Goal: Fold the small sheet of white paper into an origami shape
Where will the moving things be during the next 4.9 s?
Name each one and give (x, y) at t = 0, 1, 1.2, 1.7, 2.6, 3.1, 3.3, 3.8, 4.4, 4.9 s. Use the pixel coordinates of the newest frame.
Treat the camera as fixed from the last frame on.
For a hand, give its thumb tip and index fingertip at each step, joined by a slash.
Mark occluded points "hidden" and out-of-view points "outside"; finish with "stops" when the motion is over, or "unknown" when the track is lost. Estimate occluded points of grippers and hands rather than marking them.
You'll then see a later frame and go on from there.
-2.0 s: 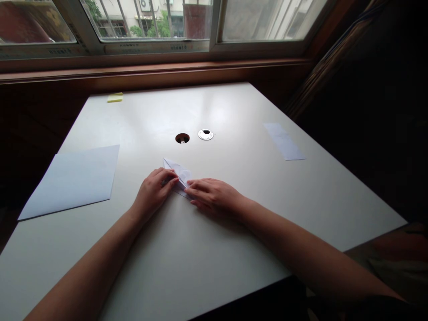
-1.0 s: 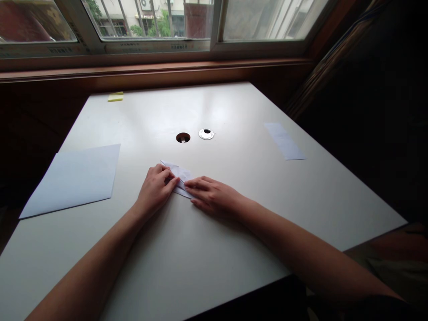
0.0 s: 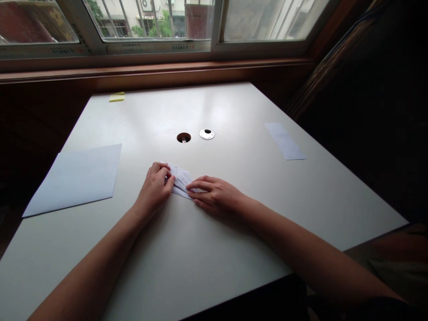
left hand: (173, 176)/(172, 180) (178, 181)/(184, 173) (179, 184)/(188, 175) (181, 186)/(187, 177) (178, 177)/(176, 179) (176, 176)/(173, 179) (176, 176)/(172, 179) (174, 177)/(175, 171) (184, 187)/(190, 176) (184, 188)/(191, 176)
right hand: (197, 201)/(188, 198) (204, 191)/(194, 188) (205, 191)/(195, 188) (205, 191)/(195, 188) (200, 195)/(191, 190) (198, 196)/(187, 188) (198, 196)/(187, 189) (198, 196)/(187, 188) (200, 192)/(189, 185) (208, 193)/(202, 195)

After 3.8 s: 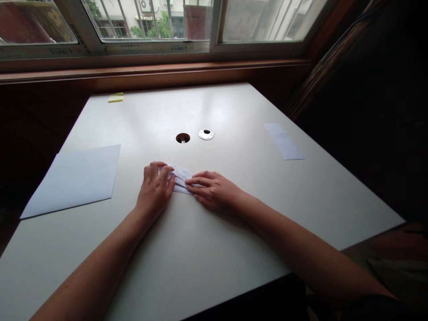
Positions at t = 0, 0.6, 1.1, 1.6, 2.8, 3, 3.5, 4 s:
left hand: (173, 177)/(174, 172) (183, 188)/(190, 177) (183, 188)/(190, 177) (183, 188)/(191, 176) (181, 186)/(185, 177) (181, 186)/(185, 180) (183, 188)/(187, 184) (183, 190)/(189, 186)
right hand: (197, 196)/(186, 189) (199, 193)/(188, 185) (207, 194)/(201, 195) (214, 194)/(213, 199) (214, 185)/(212, 186) (213, 186)/(210, 186) (207, 186)/(203, 184) (201, 189)/(196, 187)

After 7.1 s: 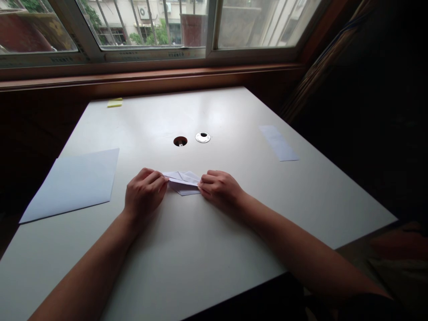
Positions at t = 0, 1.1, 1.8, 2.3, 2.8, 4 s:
folded white origami paper: (183, 182) (185, 185) (185, 185) (186, 186) (186, 189) (178, 189)
left hand: (166, 181)/(167, 184) (172, 182)/(175, 178) (171, 182)/(175, 174) (184, 195)/(192, 190) (183, 194)/(189, 192) (181, 191)/(183, 184)
right hand: (202, 185)/(206, 192) (201, 189)/(200, 189) (201, 189)/(200, 189) (200, 189)/(197, 188) (205, 181)/(205, 181) (202, 184)/(204, 183)

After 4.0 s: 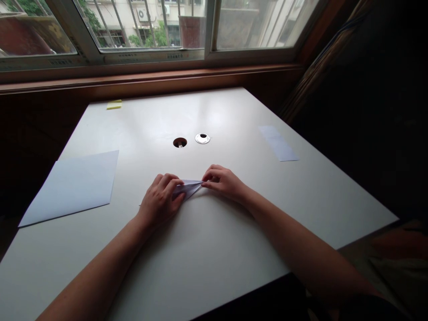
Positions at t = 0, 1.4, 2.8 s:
folded white origami paper: (179, 191) (188, 216) (197, 203)
left hand: (182, 193)/(183, 186) (193, 196)/(183, 192) (176, 182)/(174, 172)
right hand: (202, 186)/(204, 184) (198, 187)/(198, 170) (188, 199)/(188, 183)

